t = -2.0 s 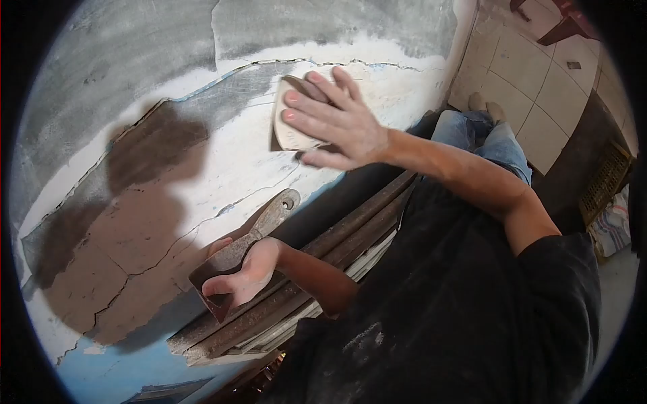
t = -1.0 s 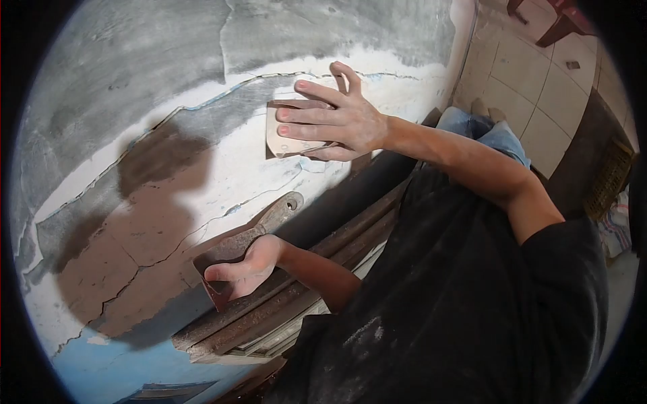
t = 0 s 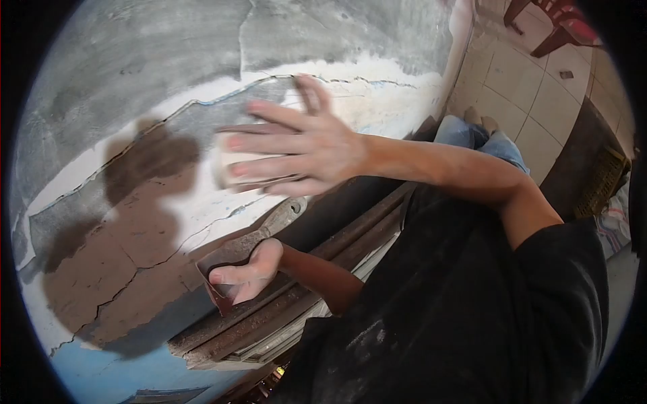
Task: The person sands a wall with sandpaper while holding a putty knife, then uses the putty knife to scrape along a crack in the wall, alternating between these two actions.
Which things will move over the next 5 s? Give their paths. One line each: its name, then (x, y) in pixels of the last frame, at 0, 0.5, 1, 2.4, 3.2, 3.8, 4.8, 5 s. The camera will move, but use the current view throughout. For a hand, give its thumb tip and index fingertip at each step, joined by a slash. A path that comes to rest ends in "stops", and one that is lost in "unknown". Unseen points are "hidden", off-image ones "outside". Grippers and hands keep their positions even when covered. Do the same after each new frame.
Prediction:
putty knife with worn handle: (255, 239) (254, 236) (255, 234) (385, 193) (394, 177) (399, 173) (307, 256) (277, 280)
large folded red sandpaper: (251, 160) (296, 141) (264, 137) (371, 106) (374, 127) (372, 120) (284, 216) (249, 251)
small pale-backed sandpaper piece: (224, 298) (224, 298) (223, 297) hidden hidden hidden (398, 84) (354, 86)
left hand: (210, 278)/(199, 286) (209, 273)/(200, 287) (208, 269)/(200, 290) (312, 161)/(345, 140) (316, 162)/(342, 120) (326, 145)/(348, 108) (251, 239)/(255, 223) (223, 284)/(224, 264)
right hand: (274, 191)/(238, 177) (311, 155)/(277, 146) (277, 163)/(245, 145) (374, 129)/(360, 111) (392, 169)/(394, 128) (399, 164)/(388, 137) (403, 92)/(412, 110) (348, 94)/(365, 80)

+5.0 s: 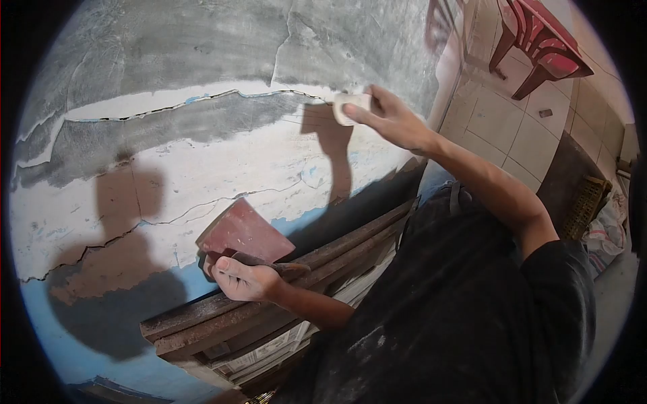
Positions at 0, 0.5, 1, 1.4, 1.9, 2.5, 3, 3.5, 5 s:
putty knife with worn handle: (267, 266) (271, 235) (276, 225) (274, 225) (276, 227) (277, 230) (273, 234) (273, 226) (276, 221)
large folded red sandpaper: (246, 234) (241, 224) (246, 217) (246, 216) (246, 216) (247, 216) (241, 224) (243, 219) (245, 216)
small pale-backed sandpaper piece: (351, 108) (323, 106) (325, 108) (330, 105) (358, 110) (356, 112) (350, 117) (318, 121) (309, 125)
left hand: (216, 258)/(218, 245) (225, 247)/(231, 243) (233, 236)/(234, 233) (235, 235)/(235, 232) (233, 232)/(237, 232) (232, 232)/(232, 233) (226, 234)/(228, 229) (231, 246)/(230, 238) (232, 240)/(234, 231)
right hand: (346, 110)/(359, 106) (301, 124)/(338, 92) (306, 129)/(342, 94) (340, 105)/(347, 96) (357, 112)/(356, 111) (356, 113)/(361, 119) (356, 119)/(361, 113) (307, 124)/(337, 128) (298, 124)/(339, 135)

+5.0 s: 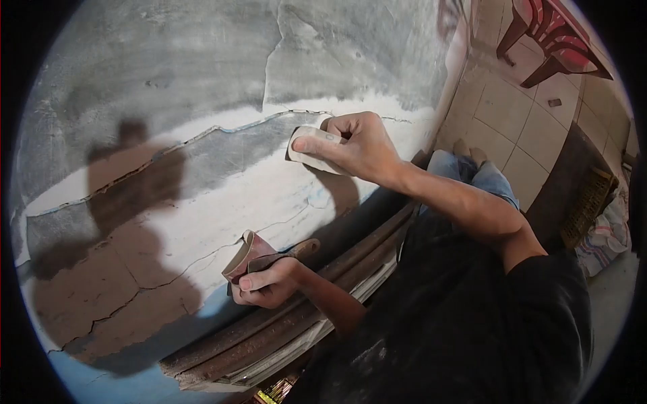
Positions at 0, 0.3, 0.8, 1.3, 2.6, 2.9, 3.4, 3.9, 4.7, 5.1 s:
small pale-backed sandpaper piece: (313, 147) (318, 149) (315, 151) (281, 149) (287, 152) (237, 176) (302, 150) (311, 148) (320, 145) (320, 147)
right hand: (300, 148)/(350, 158) (304, 147)/(349, 158) (299, 152)/(345, 162) (268, 150)/(325, 160) (278, 163)/(328, 152) (226, 200)/(279, 172) (285, 158)/(337, 159) (294, 156)/(345, 155) (297, 154)/(351, 153) (300, 150)/(355, 153)

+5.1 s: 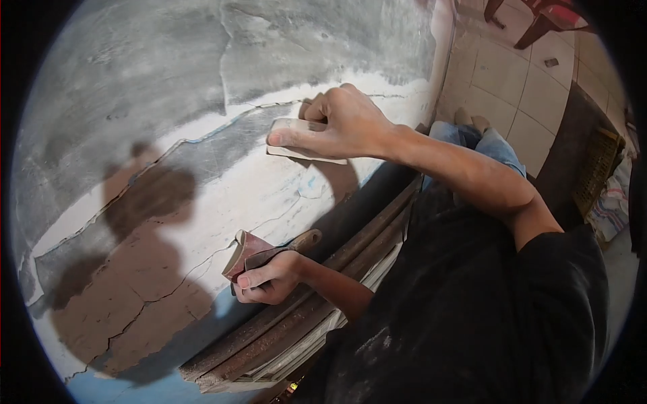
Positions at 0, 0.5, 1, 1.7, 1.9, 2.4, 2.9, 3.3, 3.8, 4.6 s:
small pale-backed sandpaper piece: (297, 138) (289, 141) (294, 138) (252, 136) (289, 132) (296, 128) (260, 146) (291, 134) (253, 154) (269, 148)
right hand: (275, 146)/(337, 139) (273, 150)/(330, 147) (272, 144)/(324, 146) (232, 141)/(296, 139) (269, 147)/(324, 136) (269, 152)/(318, 126) (244, 169)/(295, 144) (266, 151)/(313, 133) (236, 179)/(295, 156) (243, 167)/(302, 153)

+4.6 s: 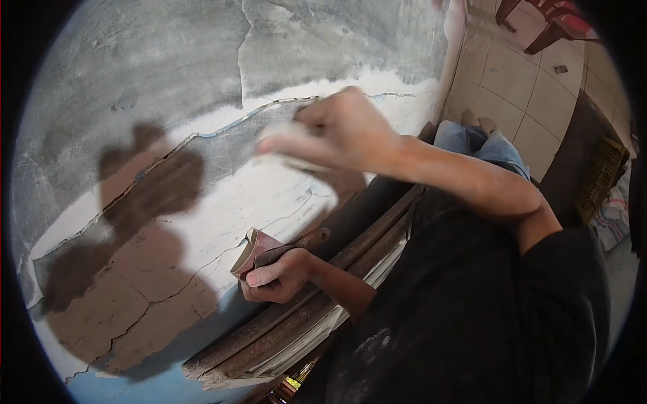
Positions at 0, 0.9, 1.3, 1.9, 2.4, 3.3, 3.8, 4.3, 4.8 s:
small pale-backed sandpaper piece: (286, 144) (296, 136) (322, 124) (326, 125) (315, 116) (328, 114) (324, 106) (326, 110) (314, 134)
right hand: (258, 164)/(319, 151) (279, 146)/(334, 142) (298, 131)/(341, 134) (310, 129)/(361, 134) (301, 128)/(349, 123) (315, 121)/(341, 115) (344, 130)/(334, 107) (338, 122)/(310, 102) (315, 167)/(292, 125)

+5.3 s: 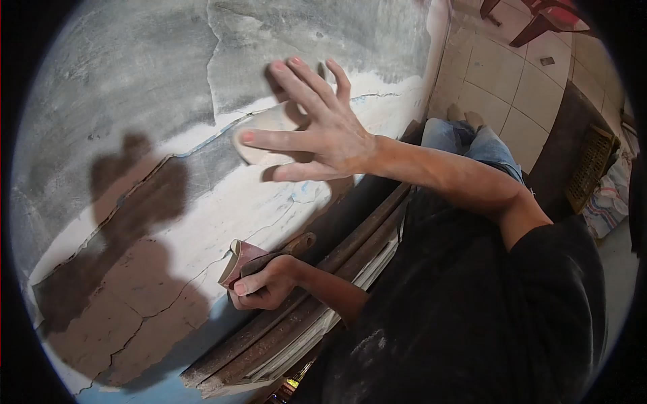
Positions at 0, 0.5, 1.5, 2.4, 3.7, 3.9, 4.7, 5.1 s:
small pale-backed sandpaper piece: (263, 140) (295, 137) (297, 137) (290, 136) (282, 135) (261, 140) (287, 135) (307, 132)
right hand: (282, 180)/(254, 138) (295, 171)/(272, 142) (297, 171)/(273, 137) (298, 161)/(271, 131) (290, 166)/(263, 130) (280, 171)/(252, 136) (293, 166)/(267, 133) (307, 164)/(283, 129)

